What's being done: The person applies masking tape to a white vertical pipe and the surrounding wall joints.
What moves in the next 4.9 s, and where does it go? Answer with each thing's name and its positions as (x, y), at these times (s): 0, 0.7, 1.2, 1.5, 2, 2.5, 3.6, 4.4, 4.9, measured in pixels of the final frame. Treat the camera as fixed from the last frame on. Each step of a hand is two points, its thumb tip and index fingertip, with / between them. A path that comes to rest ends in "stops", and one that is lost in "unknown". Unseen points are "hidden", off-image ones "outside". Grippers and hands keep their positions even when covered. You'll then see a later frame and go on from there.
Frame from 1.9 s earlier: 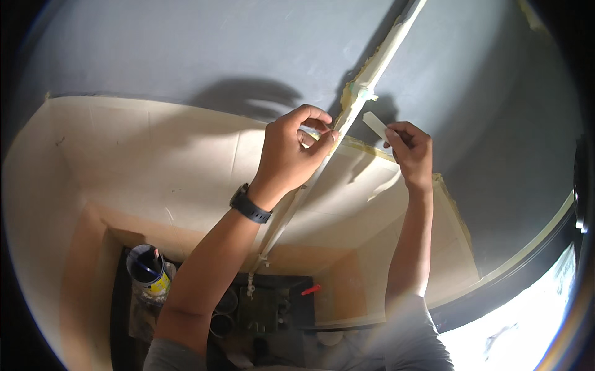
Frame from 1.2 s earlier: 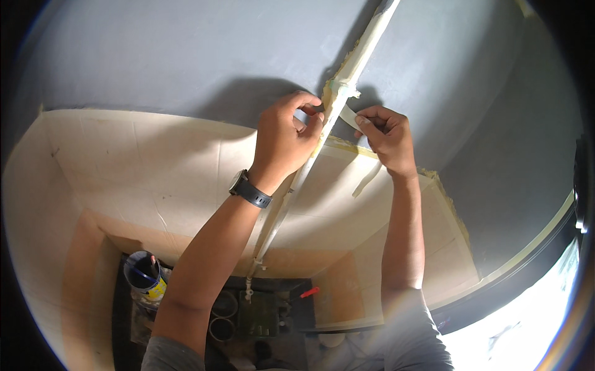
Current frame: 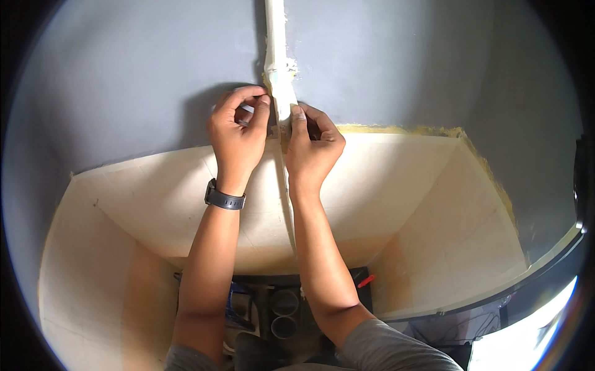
strip of cream masking tape: (287, 100) (295, 105) (297, 108) (300, 115) (288, 135) (280, 141) (270, 150) (267, 113) (273, 103)
left hand: (264, 100)/(262, 92) (271, 95)/(262, 93) (273, 85)/(260, 89) (271, 84)/(259, 87) (262, 83)/(250, 88) (252, 82)/(238, 91) (245, 81)/(233, 88) (239, 79)/(228, 91) (231, 76)/(231, 93)
right hand: (299, 110)/(298, 110) (307, 109)/(306, 114) (311, 113)/(311, 116) (310, 129)/(312, 126) (300, 156)/(302, 150) (295, 175)/(298, 170) (270, 230)/(275, 209) (264, 154)/(292, 123) (264, 114)/(281, 97)

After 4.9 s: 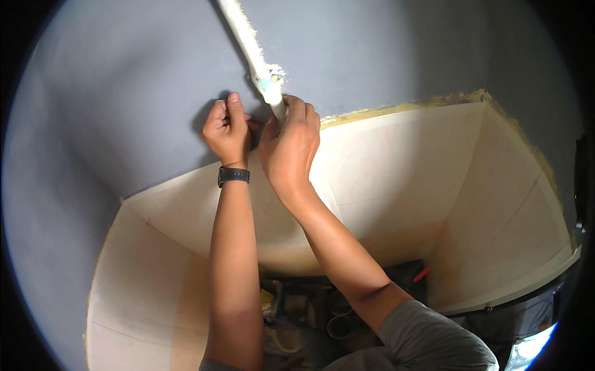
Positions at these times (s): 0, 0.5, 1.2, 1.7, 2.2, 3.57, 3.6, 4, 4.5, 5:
strip of cream masking tape: (278, 109) (293, 100) (310, 87) (305, 93) (296, 91) (299, 93) (299, 95) (298, 90) (296, 94) (301, 96)
left hand: (235, 93)/(242, 107) (252, 90)/(248, 107) (257, 89)/(253, 103) (272, 101)/(268, 83) (289, 107)/(286, 95) (288, 108)/(279, 91) (285, 109)/(274, 93) (287, 102)/(287, 94) (291, 100)/(285, 94) (298, 95)/(283, 96)
right hand: (272, 120)/(284, 101) (289, 111)/(298, 96) (292, 94)/(312, 82) (293, 95)/(303, 83) (290, 103)/(298, 87) (297, 104)/(300, 85) (298, 104)/(300, 85) (297, 98)/(301, 80) (300, 102)/(309, 67) (324, 97)/(317, 62)

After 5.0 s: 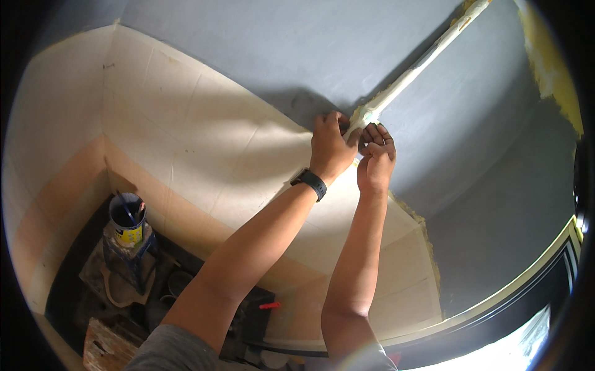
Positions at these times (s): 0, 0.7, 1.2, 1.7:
strip of cream masking tape: (353, 131) (344, 138) stops
left hand: (356, 131)/(346, 119) (335, 152)/(333, 144) (337, 151)/(335, 143) (340, 153)/(337, 148)
right hand: (366, 147)/(377, 125) (362, 146)/(374, 125) (358, 130)/(370, 127) (359, 120)/(369, 127)

